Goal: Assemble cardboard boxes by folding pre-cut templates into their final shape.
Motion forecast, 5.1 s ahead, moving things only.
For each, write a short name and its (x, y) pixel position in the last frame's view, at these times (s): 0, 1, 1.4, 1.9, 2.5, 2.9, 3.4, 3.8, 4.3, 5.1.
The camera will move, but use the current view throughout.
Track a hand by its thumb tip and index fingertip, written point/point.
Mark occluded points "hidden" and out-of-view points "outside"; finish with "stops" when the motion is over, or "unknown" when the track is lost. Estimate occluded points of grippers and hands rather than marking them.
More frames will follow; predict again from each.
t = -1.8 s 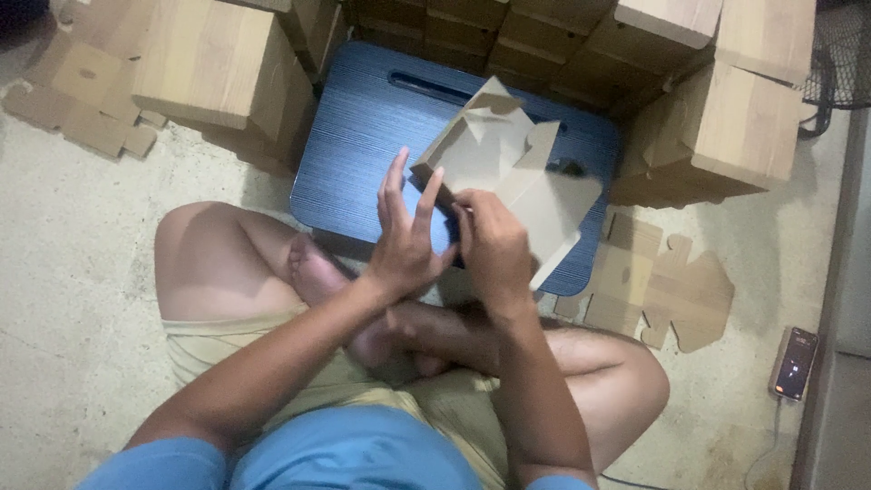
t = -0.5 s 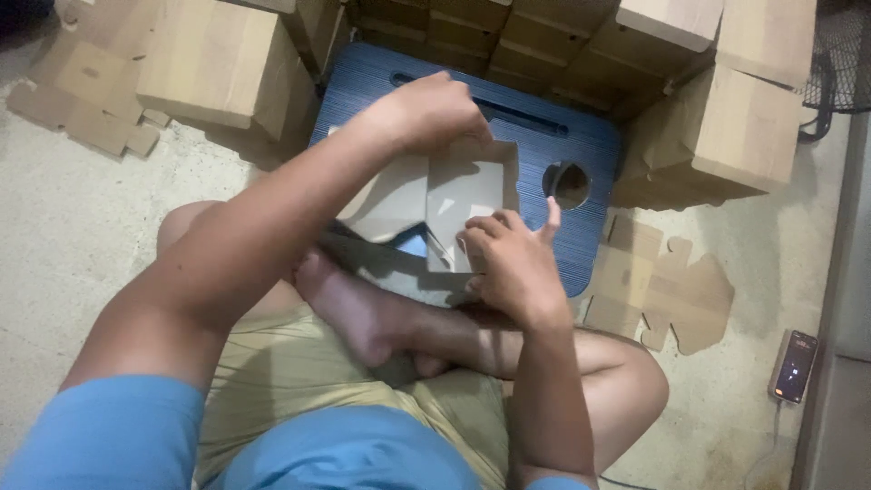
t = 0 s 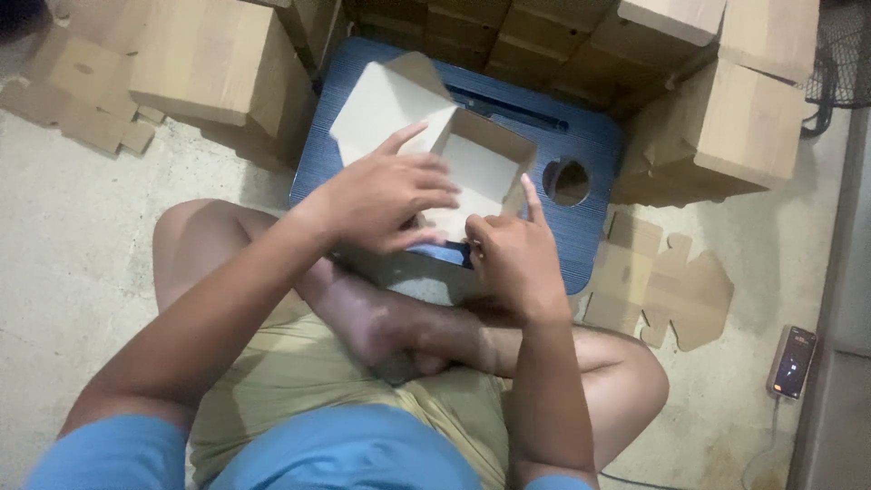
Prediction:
wood-patterned cardboard box: (456, 163) (461, 163) (461, 163) (464, 162) (460, 163) (459, 161) (454, 155) (455, 154) (450, 152) (447, 147)
left hand: (450, 242)/(458, 209) (435, 201)/(435, 205) (439, 205)/(436, 205) (461, 209)/(460, 202) (458, 209)/(465, 204) (462, 203)/(472, 196) (458, 203)/(470, 195) (458, 200)/(470, 195) (454, 203)/(460, 197) (450, 200)/(451, 193)
right hand: (478, 249)/(474, 243) (505, 226)/(490, 212) (505, 220)/(490, 210) (499, 224)/(486, 220) (533, 223)/(524, 217) (522, 217)/(515, 218) (501, 201)/(496, 204) (486, 196)/(493, 201) (485, 199)/(492, 201) (480, 216)/(480, 218)

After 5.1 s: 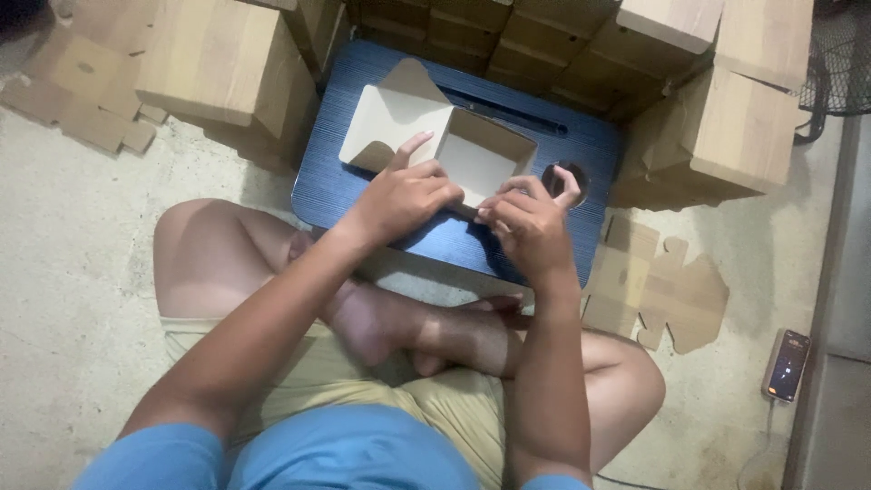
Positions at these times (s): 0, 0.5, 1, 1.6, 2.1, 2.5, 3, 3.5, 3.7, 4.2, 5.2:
wood-patterned cardboard box: (449, 147) (478, 179) (481, 176) (468, 171) (476, 232) (476, 254) (468, 255) (427, 193) (434, 188) (429, 202) (451, 204)
left hand: (451, 200)/(452, 193) (417, 230)/(392, 172) (431, 234)/(397, 140) (465, 219)/(381, 147) (445, 287)/(456, 191) (455, 311)/(476, 214) (447, 325)/(468, 204) (349, 128)/(415, 164) (380, 167)/(385, 153) (448, 278)/(388, 143) (445, 297)/(418, 167)
right hand: (481, 216)/(481, 217) (441, 237)/(428, 198) (514, 251)/(513, 235) (527, 221)/(531, 202) (501, 232)/(516, 231) (486, 248)/(487, 257) (520, 293)/(489, 210) (453, 266)/(482, 198) (489, 215)/(497, 180) (494, 217)/(473, 193) (542, 252)/(505, 150)

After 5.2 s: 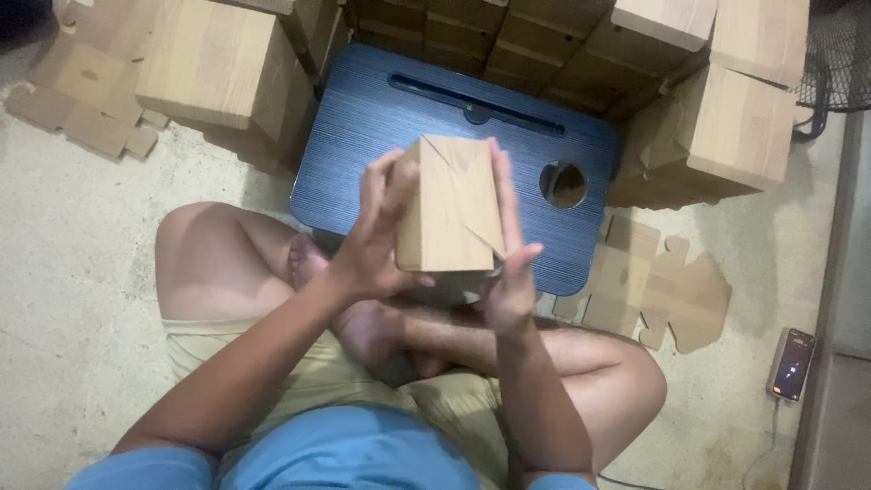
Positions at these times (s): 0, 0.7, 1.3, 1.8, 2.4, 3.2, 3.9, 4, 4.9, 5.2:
wood-patterned cardboard box: (449, 204) (452, 220) (426, 218) (715, 279) (661, 208) stops
left hand: (443, 297)/(415, 168) (457, 305)/(418, 196) (437, 308)/(380, 178) (463, 246)/(466, 194) (462, 242)/(462, 201) (458, 247)/(456, 205) (455, 246)/(455, 204) (456, 246)/(454, 205) (452, 241)/(459, 201) (452, 240)/(459, 201)
right hand: (537, 250)/(500, 150) (545, 270)/(491, 154) (432, 312)/(467, 181) (706, 280)/(765, 266) (667, 204)/(683, 170) (678, 240)/(711, 242) (679, 288)/(731, 304) (681, 290)/(732, 302) (596, 214)/(597, 215) (596, 216)/(602, 224)

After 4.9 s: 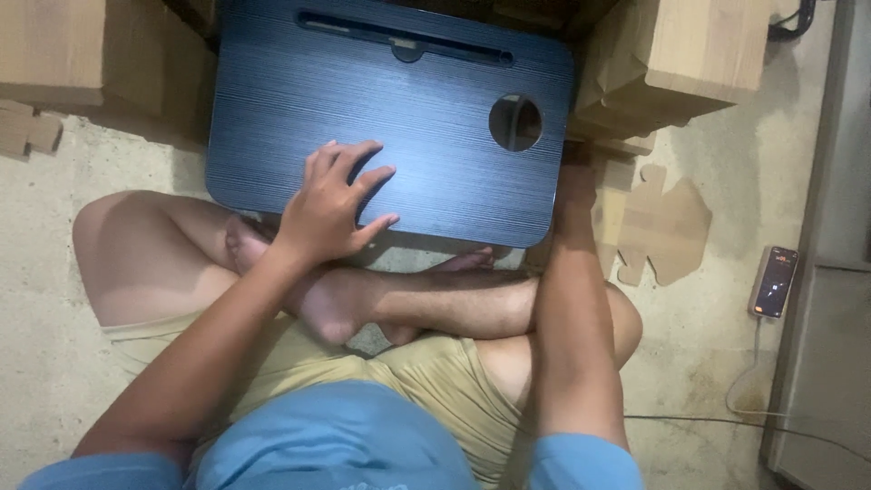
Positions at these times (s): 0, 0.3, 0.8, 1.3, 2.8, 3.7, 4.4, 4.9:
pre-cut cardboard template: hidden hidden hidden hidden hidden (382, 285) (368, 209) (391, 206)
pre-cut cardboard template: (615, 220) (624, 223) (630, 224) (643, 221) (711, 226) (410, 306) (410, 288) (674, 262)
left hand: (392, 218)/(392, 171) (392, 216)/(393, 171) (394, 212)/(394, 167) (392, 210)/(393, 165) (396, 209)/(390, 162) (282, 182)/(380, 203) (274, 190)/(298, 211) (277, 154)/(340, 151)
right hand: (560, 162)/(563, 162) (562, 163)/(570, 170) (625, 193)/(648, 166) (630, 190)/(656, 169) (769, 198)/(758, 188) (438, 466)/(441, 458) (486, 344)/(518, 339) unknown

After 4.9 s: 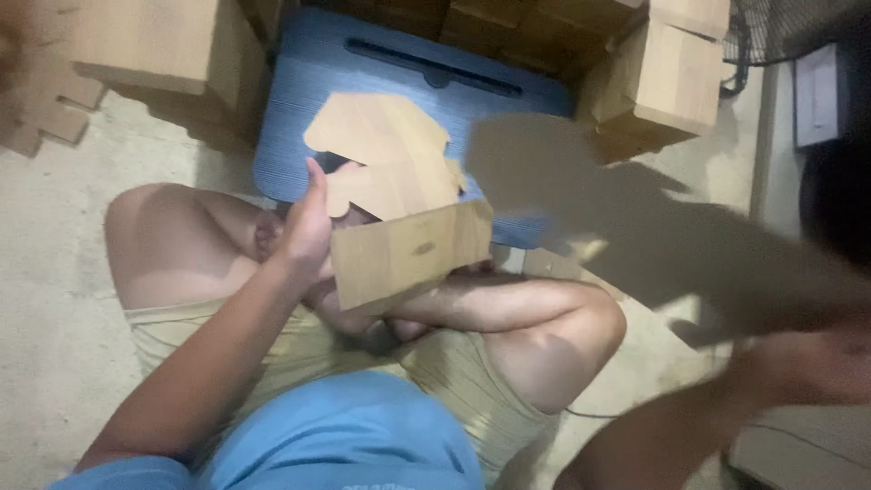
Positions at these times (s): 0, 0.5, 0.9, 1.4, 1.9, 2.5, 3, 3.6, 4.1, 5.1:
pre-cut cardboard template: (401, 211) (400, 191) (392, 187) (391, 185) (375, 189) (376, 187) (384, 173) (383, 175) (356, 178) (440, 151)
pre-cut cardboard template: (643, 263) (786, 257) (626, 260) (627, 252) (627, 252) (646, 262) (645, 264) (637, 252) (672, 258) (672, 258)
pile of flat cardboard templates: (572, 265) (572, 265) (572, 265) (571, 207) (562, 213) (586, 226) (595, 239) (607, 239) stops
left hand: (307, 156)/(356, 160) (296, 141)/(362, 143) (286, 141)/(344, 134) (293, 137)/(343, 137) (271, 145)/(326, 145) (276, 147)/(333, 144) (278, 138)/(335, 132) (279, 131)/(338, 130) (240, 135)/(296, 122) (463, 226)/(521, 198)

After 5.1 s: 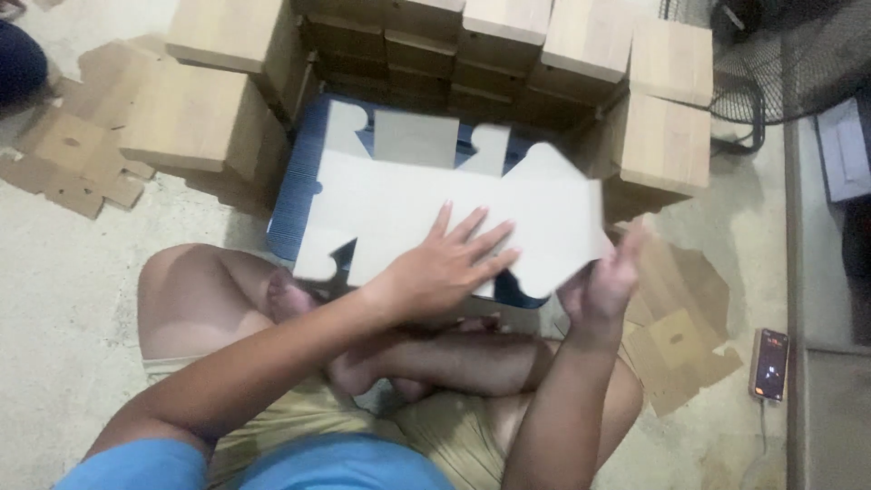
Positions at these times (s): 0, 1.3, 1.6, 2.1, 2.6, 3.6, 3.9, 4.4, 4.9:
pre-cut cardboard template: (442, 211) (430, 223) (431, 219) (431, 224) (461, 218) (422, 225) (425, 223) (431, 212) (428, 215)
left hand: (464, 278)/(518, 253) (460, 245)/(454, 211) (460, 246)/(455, 207) (468, 234)/(444, 196) (495, 295)/(483, 238) (380, 200)/(361, 181) (413, 255)/(393, 211) (420, 252)/(389, 209) (445, 252)/(426, 214)
right hand: (618, 229)/(587, 197) (456, 265)/(472, 231) (454, 268)/(473, 229) (485, 222)/(522, 201) (562, 241)/(563, 235) (437, 256)/(444, 230) (430, 254)/(446, 219) (424, 249)/(450, 215) (452, 232)/(490, 200)

